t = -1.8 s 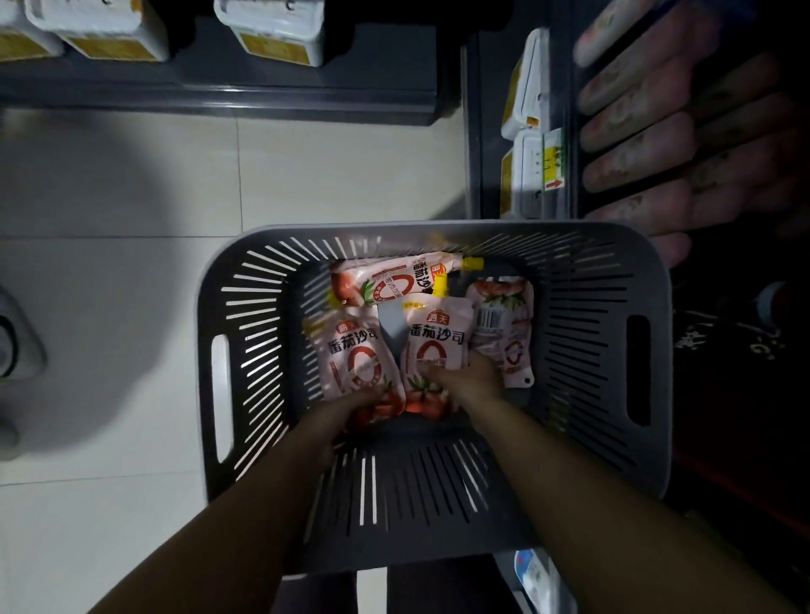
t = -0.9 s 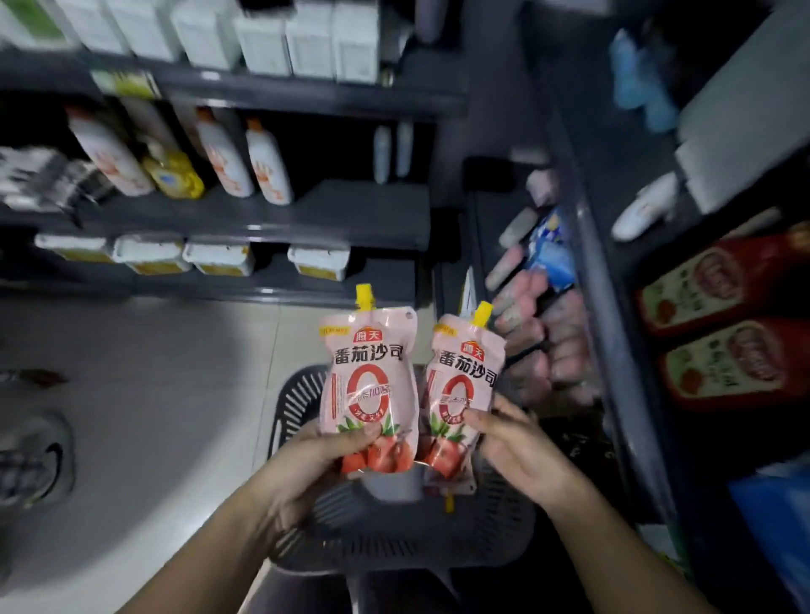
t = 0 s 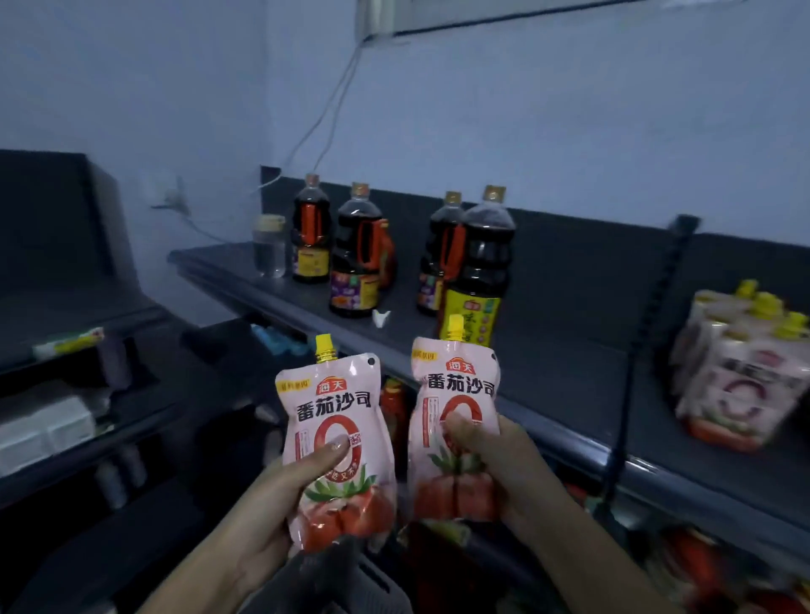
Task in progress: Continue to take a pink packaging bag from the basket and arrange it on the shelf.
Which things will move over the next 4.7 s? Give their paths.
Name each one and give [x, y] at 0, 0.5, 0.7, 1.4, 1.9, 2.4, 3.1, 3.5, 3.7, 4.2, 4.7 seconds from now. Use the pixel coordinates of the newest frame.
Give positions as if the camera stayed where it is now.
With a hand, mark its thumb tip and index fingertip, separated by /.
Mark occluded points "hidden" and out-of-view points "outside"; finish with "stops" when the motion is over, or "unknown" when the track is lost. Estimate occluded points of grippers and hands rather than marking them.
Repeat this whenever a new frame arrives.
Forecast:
pink ketchup pouch with yellow cap: [337, 449] outside outside outside outside outside outside stops
pink ketchup pouch with yellow cap: [456, 428] outside hidden hidden outside outside outside hidden hidden hidden hidden
left hand: [350, 456]/[364, 447] outside outside unknown
right hand: [441, 428]/[431, 419] outside unknown

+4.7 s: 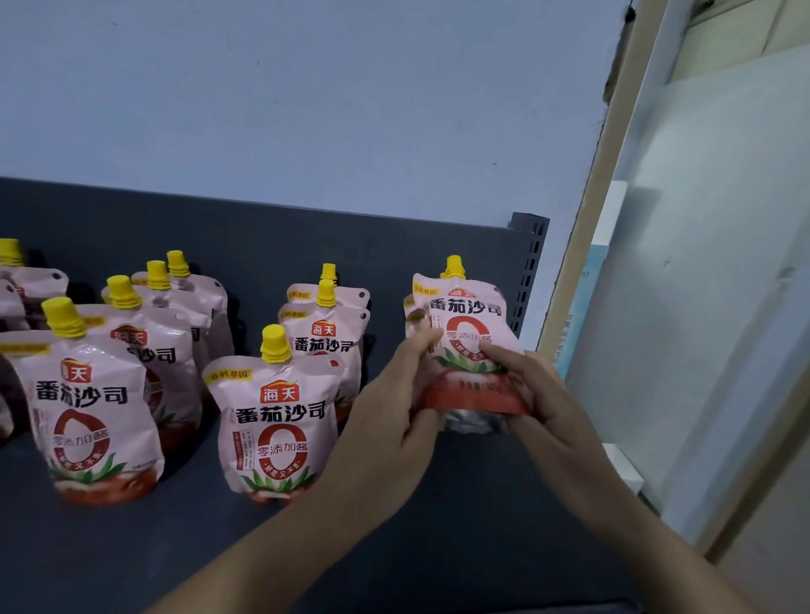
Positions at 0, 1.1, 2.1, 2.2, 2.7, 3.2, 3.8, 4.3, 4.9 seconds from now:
pink ketchup pouch with yellow cap: [277, 422] [277, 422] [321, 403] [326, 402] [321, 365] [327, 345] [302, 386] [319, 397] [317, 389]
pink ketchup pouch with yellow cap: [466, 348] [453, 392] [445, 381] [445, 381] [445, 381] [445, 381] [445, 381] [445, 381] [453, 389]
left hand: [437, 401]/[455, 326] [409, 457]/[428, 398] [312, 483]/[305, 416] [308, 474]/[308, 428] [334, 442]/[282, 314] [310, 430]/[314, 330] [342, 398]/[343, 375] [325, 413]/[336, 388] [305, 420]/[311, 374]
right hand: [498, 410]/[471, 353] [461, 398]/[463, 371] [411, 422]/[409, 408] [353, 469]/[356, 396] [332, 443]/[344, 346] [350, 418]/[347, 347] [361, 440]/[334, 366] [323, 407]/[334, 374] [436, 454]/[467, 467]

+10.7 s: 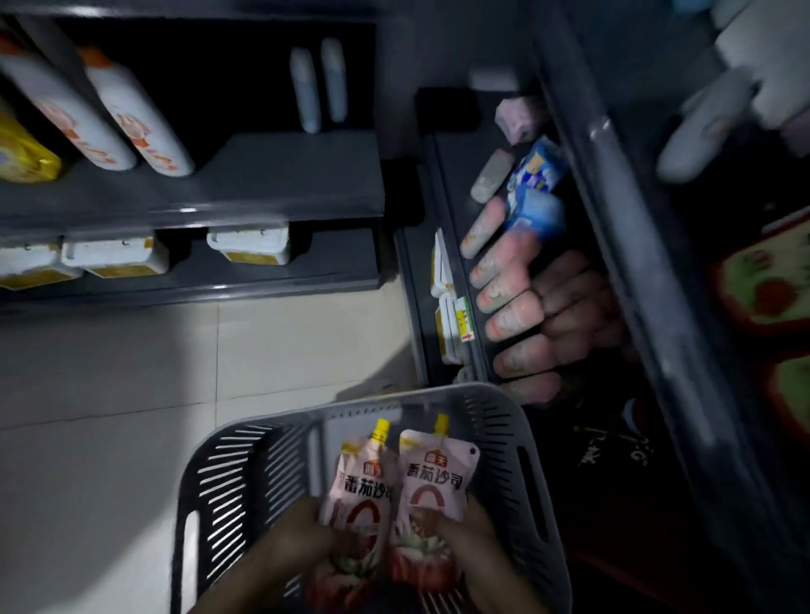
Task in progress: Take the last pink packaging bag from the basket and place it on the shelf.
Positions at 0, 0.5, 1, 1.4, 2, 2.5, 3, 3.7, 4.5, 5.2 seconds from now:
pink ketchup pouch with yellow cap: [354, 516] [452, 584] hidden hidden hidden hidden hidden hidden hidden hidden
pink ketchup pouch with yellow cap: [430, 506] [716, 571] hidden hidden hidden hidden hidden hidden hidden hidden
right hand: [404, 524]/[416, 493] outside/[625, 471] unknown

